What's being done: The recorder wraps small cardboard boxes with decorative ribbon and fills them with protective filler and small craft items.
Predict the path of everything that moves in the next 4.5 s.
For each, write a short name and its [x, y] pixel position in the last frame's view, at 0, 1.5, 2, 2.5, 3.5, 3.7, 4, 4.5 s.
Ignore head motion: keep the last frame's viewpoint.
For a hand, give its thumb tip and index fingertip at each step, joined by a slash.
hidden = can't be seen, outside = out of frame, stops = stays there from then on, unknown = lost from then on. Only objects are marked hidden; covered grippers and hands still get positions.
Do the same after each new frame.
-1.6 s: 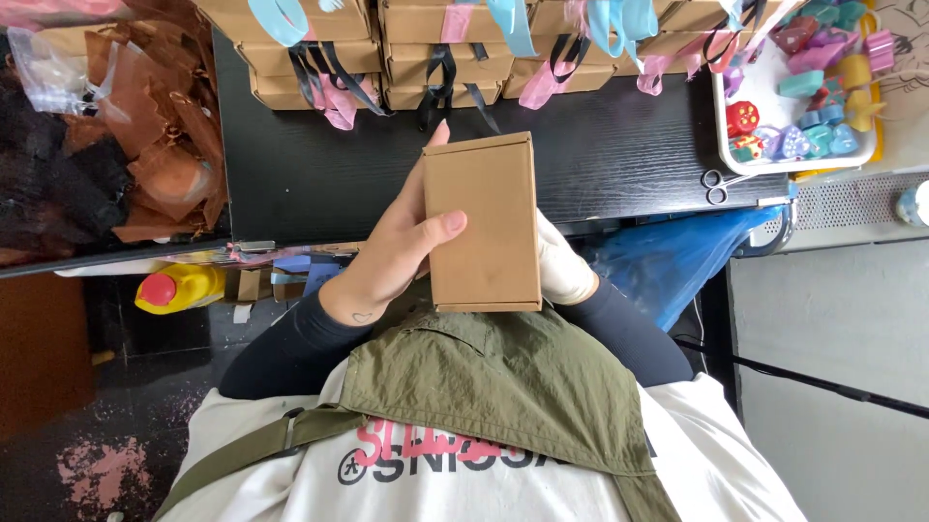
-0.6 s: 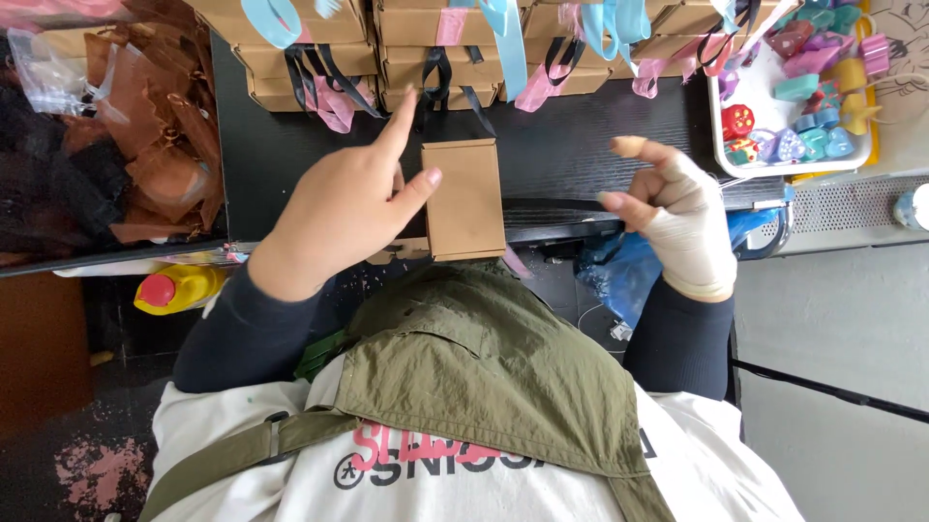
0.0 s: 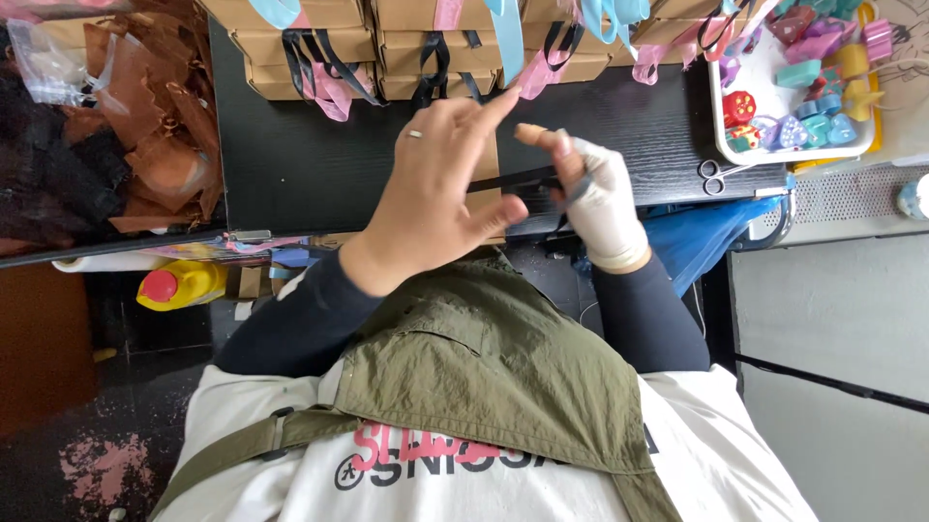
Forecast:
small brown cardboard box: [482, 181] [482, 181] [482, 181] [476, 192] [513, 209] [513, 209] [515, 208] [558, 216]
black ribbon: [511, 180] [604, 212] [414, 303] [461, 218] [511, 210] [511, 212] [513, 209] [519, 215]
left hand: [528, 220]/[517, 99] [531, 251]/[537, 137] [515, 186]/[520, 127] [496, 173]/[467, 96] [487, 196]/[481, 141] [487, 197]/[479, 145] [482, 196]/[481, 142] [437, 211]/[462, 181]
right hand: [553, 139]/[521, 137] [725, 227]/[762, 113] [432, 306]/[418, 262] [491, 153]/[503, 100] [545, 221]/[586, 193] [544, 223]/[581, 192] [558, 216]/[591, 180] [614, 208]/[611, 174]

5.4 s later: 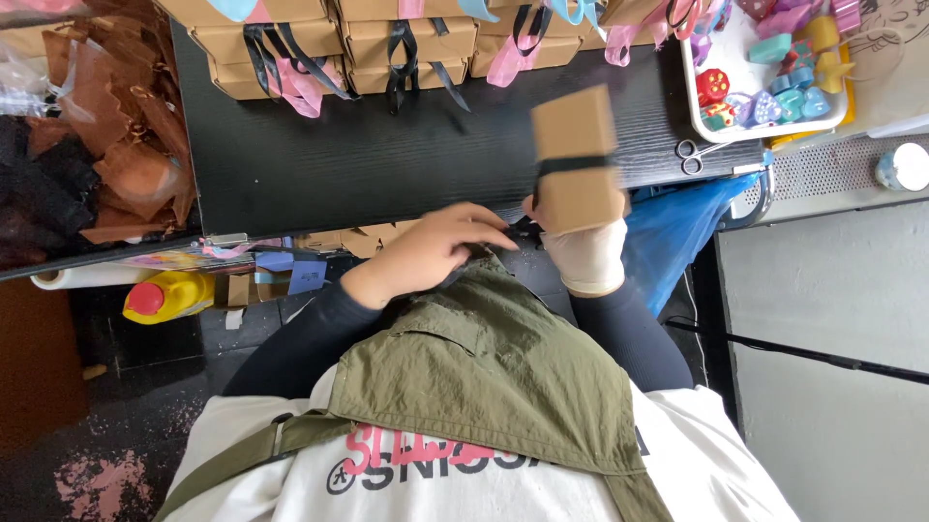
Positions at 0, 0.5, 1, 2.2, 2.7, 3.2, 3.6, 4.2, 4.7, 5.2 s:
small brown cardboard box: [576, 160] [474, 195] [450, 178] [458, 167] [454, 175] [454, 175] [454, 175] [467, 196] [465, 179] [459, 173]
black ribbon: [572, 164] [476, 203] [455, 188] [481, 165] [444, 158] [448, 164] [466, 171] [482, 198] [472, 149] [480, 175]
left hand: [470, 251]/[506, 238] [451, 198]/[441, 165] [430, 175]/[418, 139] [505, 252]/[498, 195] [309, 111]/[308, 79] [436, 172]/[426, 164] [466, 188]/[454, 166] [474, 188]/[458, 190] [470, 166]/[454, 176] [476, 158]/[461, 166]
right hand: [582, 184]/[577, 148] [520, 205]/[567, 146] [495, 202]/[514, 130] [498, 154]/[492, 122] [491, 149]/[482, 124] [496, 154]/[486, 133] [495, 165]/[483, 132] [525, 71]/[534, 29] [467, 205]/[493, 163] [502, 199]/[510, 144]

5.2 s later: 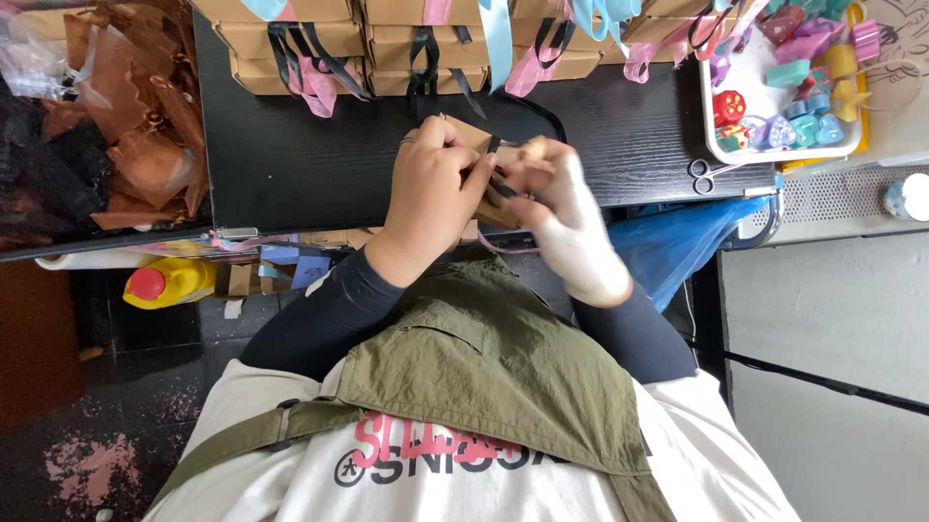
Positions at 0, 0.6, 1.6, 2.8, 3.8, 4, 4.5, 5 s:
black ribbon: [496, 177] [496, 171] [479, 183] [466, 187] [478, 183] [472, 196] [481, 193] [492, 201]
left hand: [493, 160]/[477, 167] [504, 219]/[479, 156] [432, 188]/[409, 194] [425, 219]/[427, 227] [476, 201]/[490, 176] [473, 195]/[457, 186] [472, 190]/[456, 181] [486, 203]/[495, 138]
right hand: [518, 201]/[528, 148] [533, 201]/[546, 168] [513, 170]/[531, 148] [514, 205]/[488, 183] [527, 200]/[518, 168] [528, 199]/[519, 171] [538, 180]/[556, 146] [542, 158]/[537, 122]

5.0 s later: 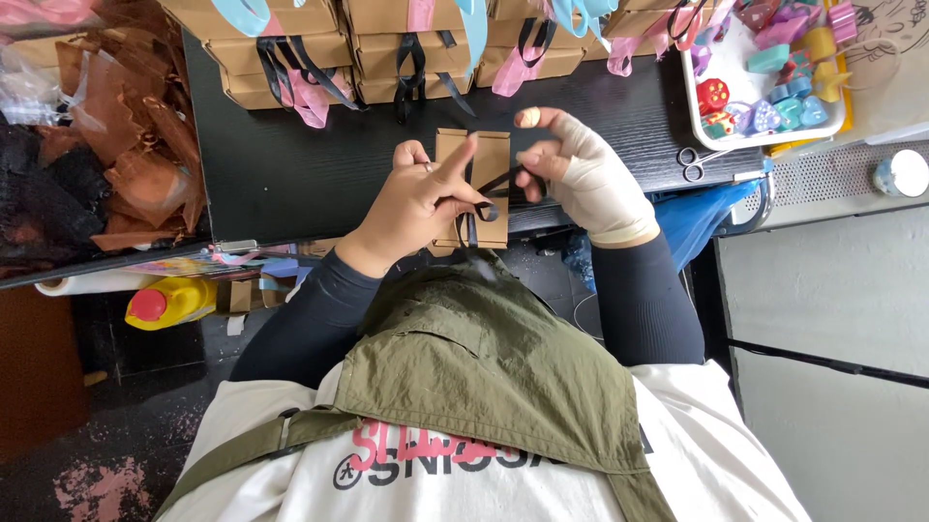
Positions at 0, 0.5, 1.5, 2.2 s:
left hand: [475, 203]/[478, 138] [469, 190]/[475, 161] [484, 192]/[460, 157] [426, 192]/[391, 183]
right hand: [528, 156]/[522, 120] [474, 235]/[500, 195] [491, 203]/[537, 148] [541, 173]/[580, 149]

